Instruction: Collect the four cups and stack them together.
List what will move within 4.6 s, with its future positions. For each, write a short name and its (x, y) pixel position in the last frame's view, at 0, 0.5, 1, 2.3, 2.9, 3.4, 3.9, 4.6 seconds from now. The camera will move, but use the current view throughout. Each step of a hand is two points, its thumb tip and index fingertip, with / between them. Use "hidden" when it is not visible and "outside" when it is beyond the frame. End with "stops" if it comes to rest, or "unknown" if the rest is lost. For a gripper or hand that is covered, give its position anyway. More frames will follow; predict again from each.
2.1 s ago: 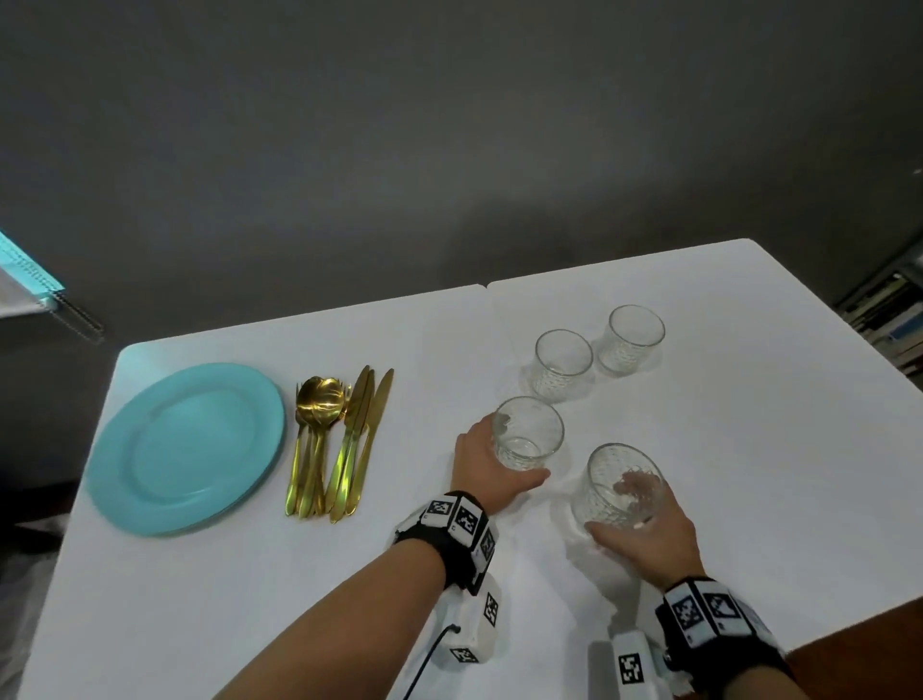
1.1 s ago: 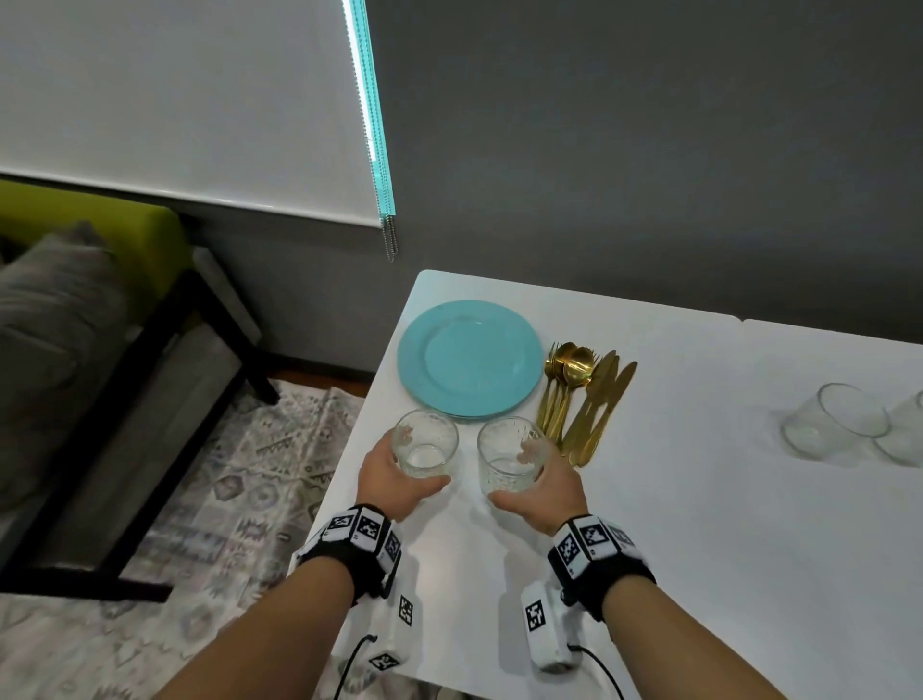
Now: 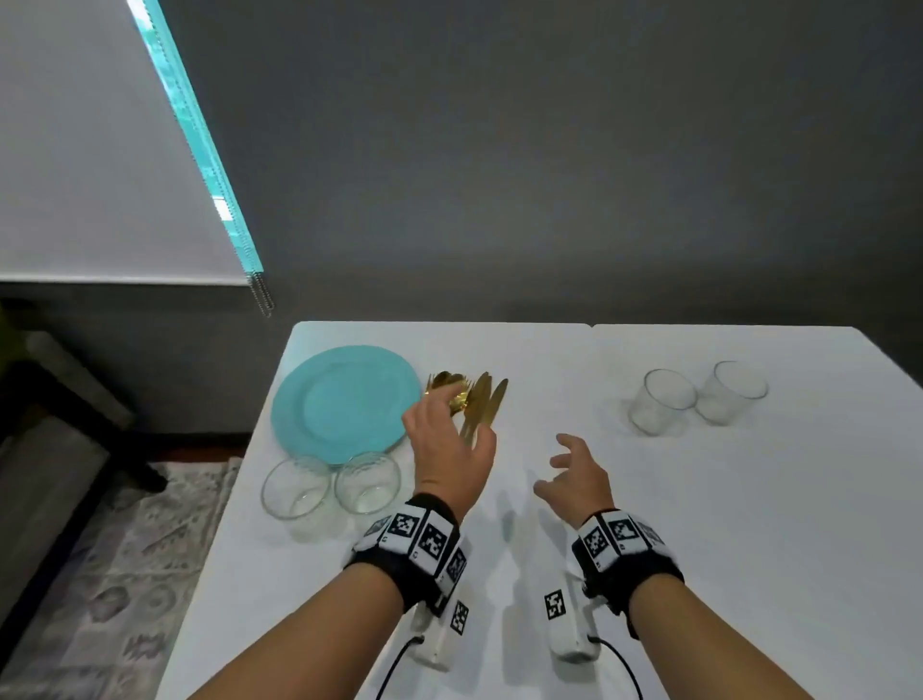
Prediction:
clear glass cup: (662, 401) (662, 401) (660, 398) (349, 573) (289, 568) (290, 559) (287, 568) (281, 556)
clear glass cup: (730, 393) (730, 393) (729, 392) (430, 526) (367, 558) (360, 563) (362, 563) (364, 553)
left hand: (486, 422)/(460, 387) (680, 424)/(617, 386) (687, 423)/(640, 388) (366, 621)/(338, 542) (314, 605)/(279, 541) (315, 608)/(270, 545) (296, 618)/(245, 548) (229, 442)/(233, 443)
right hand: (539, 484)/(557, 439) (728, 432)/(761, 420) (708, 415)/(738, 392) (421, 571)/(439, 504) (363, 611)/(385, 530) (353, 616)/(382, 526) (390, 608)/(408, 520) (447, 498)/(464, 476)

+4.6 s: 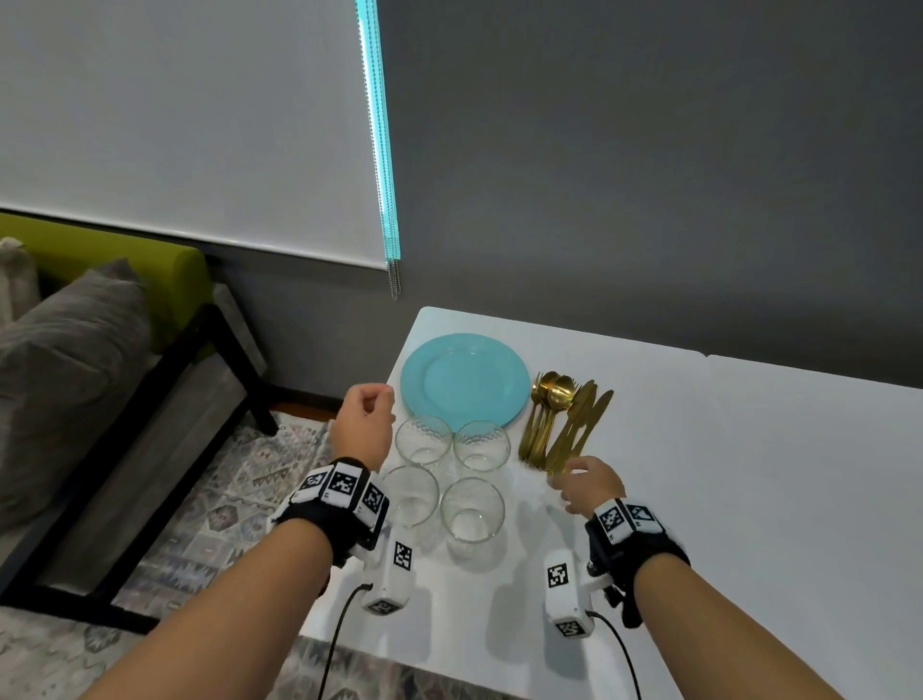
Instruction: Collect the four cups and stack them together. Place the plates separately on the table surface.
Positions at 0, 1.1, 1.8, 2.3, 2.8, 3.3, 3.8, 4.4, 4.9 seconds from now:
turquoise plate: (466, 381) (468, 377) (551, 334) (678, 380) (807, 394) outside outside outside outside
left hand: (386, 388)/(388, 389) (426, 330)/(423, 328) (458, 331)/(447, 329) (578, 334)/(614, 347) (736, 348)/(726, 357) (822, 355)/(818, 361) (796, 339)/(777, 345) (805, 356)/(801, 361) (822, 368)/(818, 374)
right hand: (549, 481)/(564, 467) (505, 396)/(505, 406) (608, 351)/(612, 348) (776, 425)/(771, 412) (885, 423)/(904, 427) outside outside outside outside

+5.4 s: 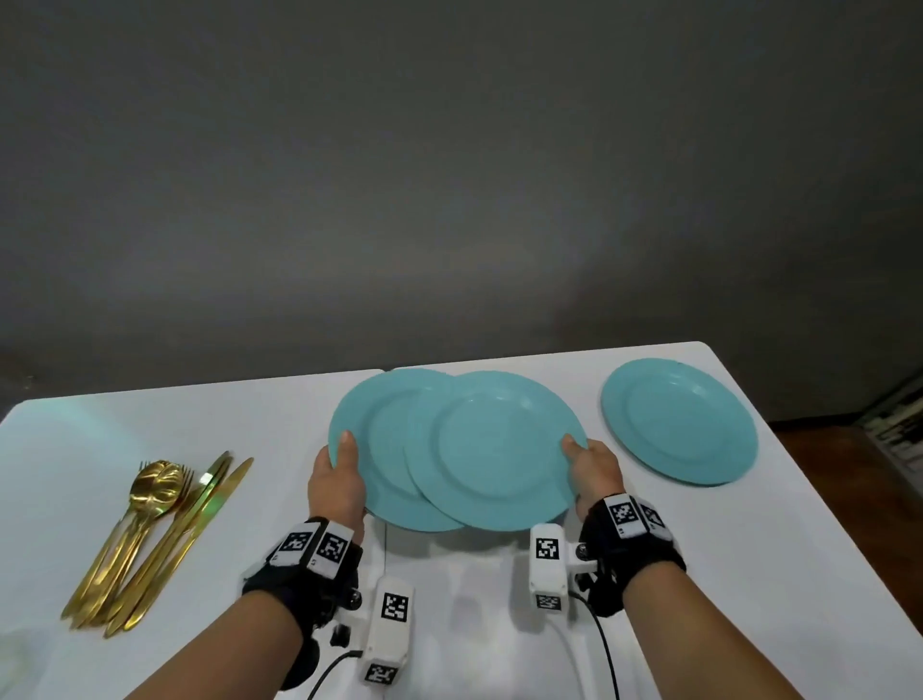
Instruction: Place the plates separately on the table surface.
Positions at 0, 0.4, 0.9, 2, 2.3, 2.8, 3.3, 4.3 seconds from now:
turquoise plate: (678, 420) (678, 420) (678, 420) (665, 417) (643, 420) stops
turquoise plate: (495, 449) (487, 448) (454, 443) (436, 446) stops
turquoise plate: (392, 447) (297, 413) (331, 411) (423, 399) (427, 396) (426, 403) (438, 477) (693, 593)
left hand: (344, 427)/(348, 435) (210, 422)/(224, 433) (233, 422)/(249, 427) (358, 383)/(372, 393) (359, 383)/(371, 388) (351, 391)/(364, 395) (330, 480)/(350, 475) (286, 637)/(312, 617)
right hand: (556, 437)/(554, 444) (538, 463)/(534, 464) (487, 481)/(489, 478) (646, 448)/(628, 455) (602, 456)/(619, 467) (627, 477)/(620, 477) (509, 504)/(514, 502) outside

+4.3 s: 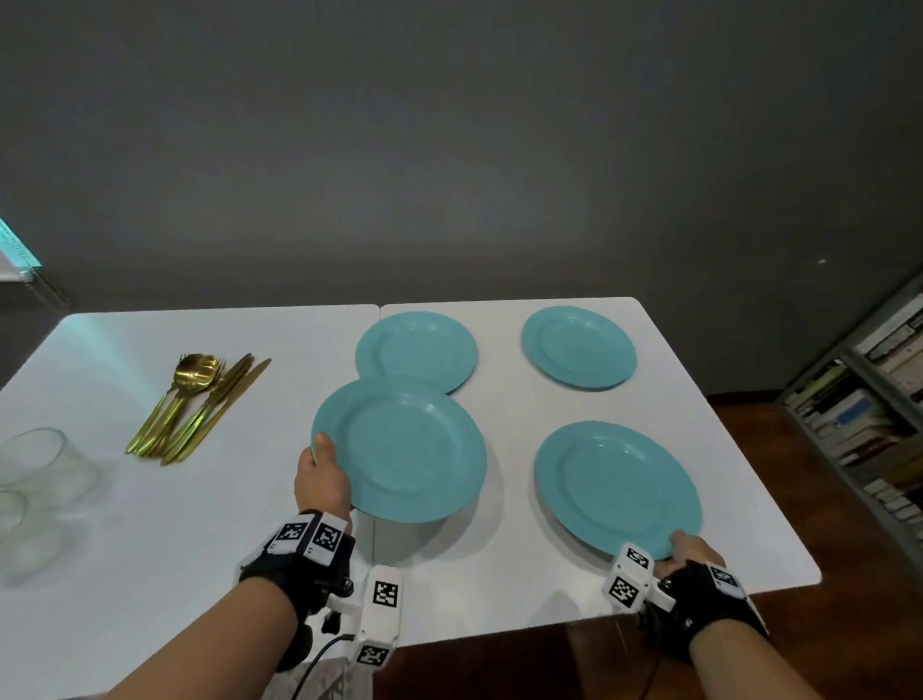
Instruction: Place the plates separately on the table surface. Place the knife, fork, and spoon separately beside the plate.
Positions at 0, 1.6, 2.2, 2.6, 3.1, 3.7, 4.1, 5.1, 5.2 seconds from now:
turquoise plate: (617, 488) (648, 496) stops
turquoise plate: (399, 449) (442, 537) (436, 539) (440, 522) stops
bunch of gold spoons and forks: (176, 401) (176, 401) (176, 401) (176, 401) (180, 383) (191, 387) (197, 362) (307, 468) (296, 479)
left hand: (313, 430)/(326, 438) (365, 528)/(370, 539) (342, 523)/(338, 522) (277, 483)/(261, 481) (165, 414)/(143, 417) (173, 408)/(165, 411) (197, 362)/(201, 372) (315, 472)/(318, 480) (305, 480)/(304, 492)
right hand: (658, 527)/(654, 534) (509, 509)/(511, 514) (501, 506)/(511, 511) (428, 442)/(428, 446) (285, 406)/(286, 412) (271, 407)/(270, 407) (266, 397)/(262, 401) (388, 481)/(386, 487) (378, 498)/(375, 501)

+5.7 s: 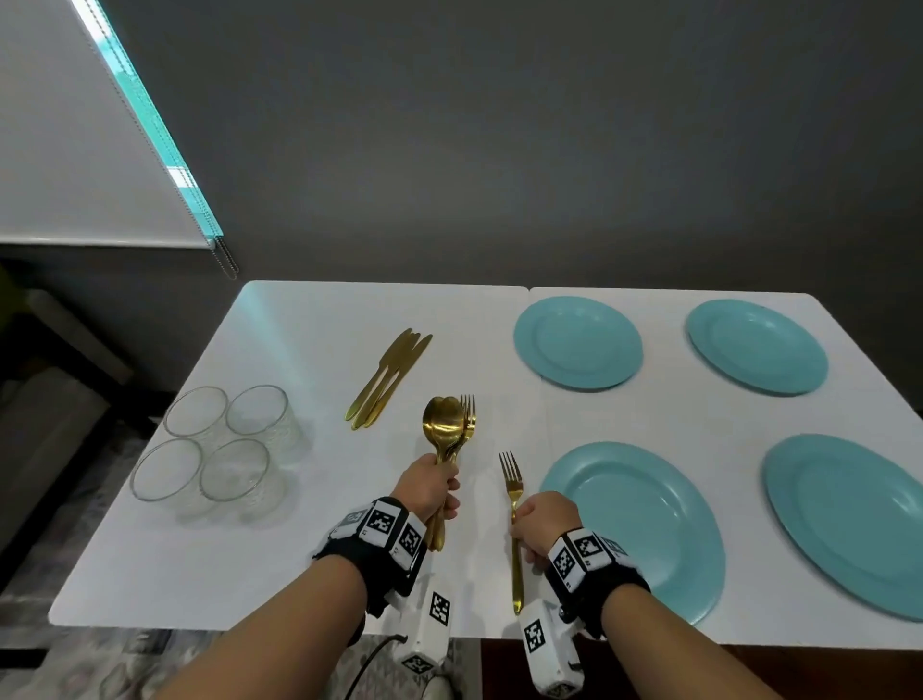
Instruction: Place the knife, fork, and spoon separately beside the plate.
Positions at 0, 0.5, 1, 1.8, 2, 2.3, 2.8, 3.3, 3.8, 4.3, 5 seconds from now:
bunch of gold spoons and forks: (446, 459) (437, 460) (488, 455) (631, 443) (654, 453) (661, 451) (646, 420) (610, 388) (613, 378) (624, 407) (642, 420)
gold fork: (515, 527) (517, 514) (518, 505) (520, 492) stops
gold fork: hidden hidden (511, 462) (740, 519) (744, 523) (741, 516) (738, 504) (760, 548) stops
gold spoon: hidden hidden hidden hidden hidden hidden hidden (660, 390) (655, 387) (750, 497) (720, 521)
left hand: (453, 466)/(456, 472) (447, 472)/(450, 475) (503, 477)/(503, 470) (634, 452)/(639, 458) (656, 458)/(661, 464) (659, 461)/(665, 465) (646, 432)/(651, 436) (631, 426)/(618, 404) (640, 416)/(621, 399) (646, 431)/(634, 420) (644, 432)/(655, 429)
right hand: (516, 524)/(515, 525) (530, 515)/(529, 517) (497, 455)/(499, 467) (737, 517)/(752, 532) (756, 525)/(761, 531) (767, 519)/(759, 524) (770, 513)/(765, 515) (646, 406)/(627, 398) (640, 395)/(644, 412) (732, 492)/(744, 510) (713, 522)/(713, 527)

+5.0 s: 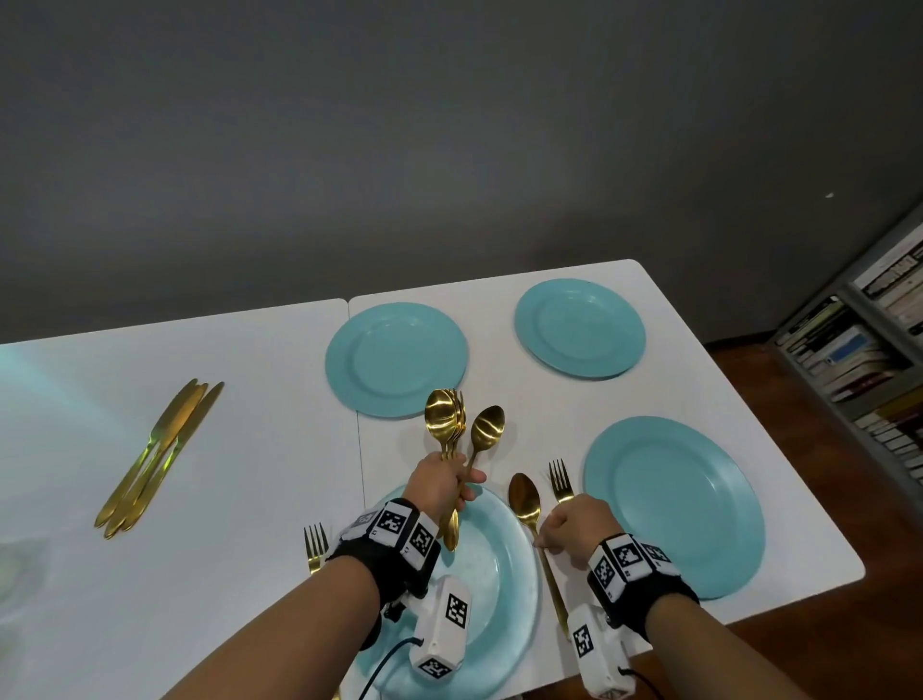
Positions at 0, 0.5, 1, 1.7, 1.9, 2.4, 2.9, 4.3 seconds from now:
bunch of gold spoons and forks: (448, 453) (464, 448) (467, 446) (544, 440) (558, 433) (577, 435) (581, 432) (536, 437)
gold fork: (564, 491) (564, 491) (564, 491) (564, 491) (564, 491) (564, 491) (564, 491) (735, 499)
gold spoon: (539, 546) (536, 544) (536, 542) (572, 550) stops
gold spoon: (475, 453) (488, 447) (493, 442) (636, 429) (732, 441) (760, 459) (756, 451) (779, 480)
left hand: (459, 461)/(468, 457) (473, 462)/(482, 453) (484, 461)/(487, 450) (562, 458)/(562, 448) (571, 452)/(575, 441) (587, 451)/(592, 442) (591, 450)/(598, 439) (554, 450)/(554, 442)
right hand: (542, 539)/(543, 543) (538, 531)/(536, 529) (535, 514)/(541, 518) (628, 436)/(626, 440) (736, 426)/(728, 437) (759, 472)/(779, 485) (719, 473)/(741, 485) (591, 514)/(604, 505)

